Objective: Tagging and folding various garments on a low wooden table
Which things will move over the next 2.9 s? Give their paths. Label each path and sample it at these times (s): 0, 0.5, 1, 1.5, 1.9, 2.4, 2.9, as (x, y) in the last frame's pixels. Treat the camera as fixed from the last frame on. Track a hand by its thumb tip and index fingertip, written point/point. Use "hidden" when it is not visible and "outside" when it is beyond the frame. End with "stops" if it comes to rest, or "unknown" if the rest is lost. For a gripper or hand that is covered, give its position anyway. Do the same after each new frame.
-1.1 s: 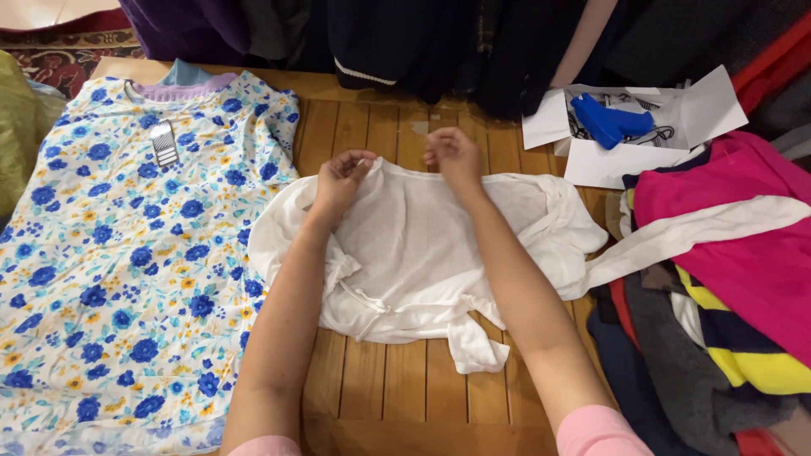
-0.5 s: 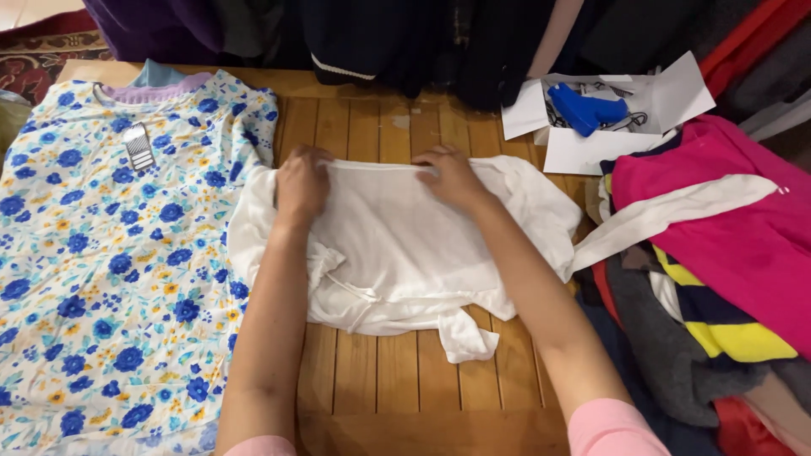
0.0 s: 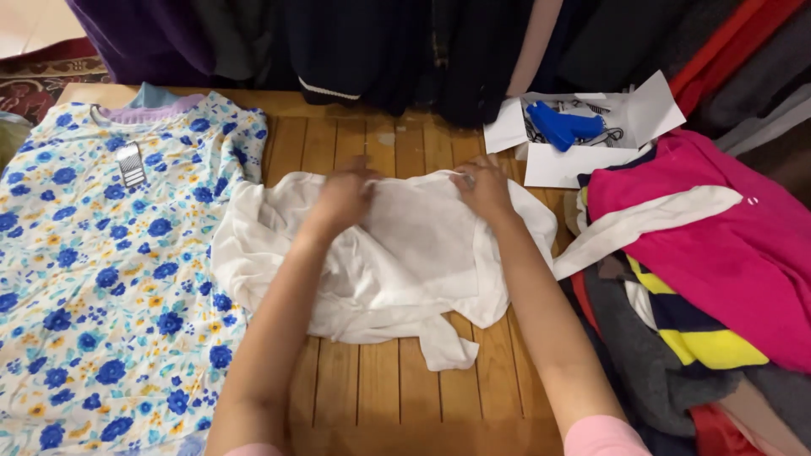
left hand: (382, 180)/(370, 190) (446, 185)/(450, 180) (436, 181)/(434, 158) (437, 179)/(437, 169) (440, 181)/(435, 158) (432, 179)/(439, 172) (431, 180)/(431, 178)
right hand: (453, 178)/(454, 173) (455, 165)/(454, 167) (444, 180)/(446, 163) (449, 169)/(441, 171) (448, 176)/(446, 153) (444, 197)/(443, 184) (437, 186)/(437, 174)

